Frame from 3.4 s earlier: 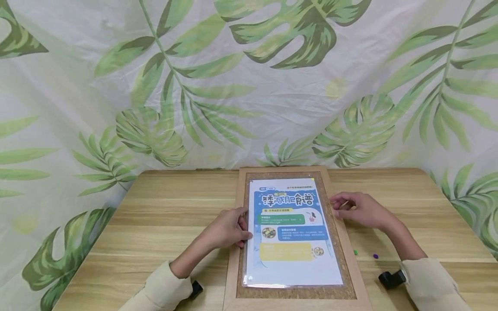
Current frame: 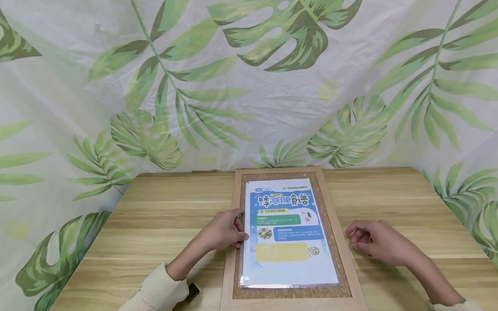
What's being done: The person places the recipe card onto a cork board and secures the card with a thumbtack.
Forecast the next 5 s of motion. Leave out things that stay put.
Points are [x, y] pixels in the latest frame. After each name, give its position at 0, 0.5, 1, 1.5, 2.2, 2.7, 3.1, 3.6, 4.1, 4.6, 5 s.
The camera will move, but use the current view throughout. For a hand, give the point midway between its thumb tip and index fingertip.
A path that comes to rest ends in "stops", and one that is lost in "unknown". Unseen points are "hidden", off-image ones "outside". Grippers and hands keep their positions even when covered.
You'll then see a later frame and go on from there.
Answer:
right hand: [338, 241] [326, 236] [308, 240] [295, 245] [280, 250] [267, 254] [253, 259] [241, 262] [236, 273] stops

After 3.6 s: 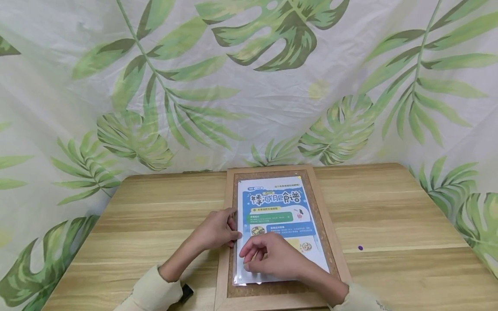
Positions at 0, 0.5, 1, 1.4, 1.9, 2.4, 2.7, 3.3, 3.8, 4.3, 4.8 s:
right hand: [235, 262] [230, 273] [230, 274] [230, 275] [230, 274] [230, 272] [231, 272] [231, 272] [248, 267] [272, 262] [295, 258]

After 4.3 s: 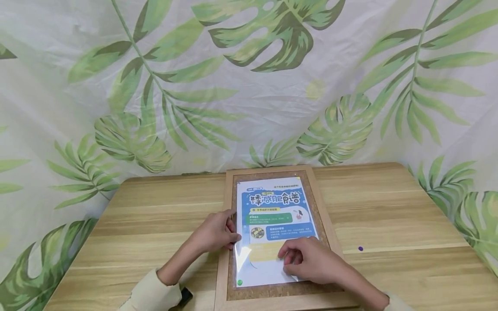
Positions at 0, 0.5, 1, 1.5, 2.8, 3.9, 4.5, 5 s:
right hand: [272, 264] [294, 259] [315, 252] [334, 244] [346, 247] [343, 247] [327, 259] [319, 268]

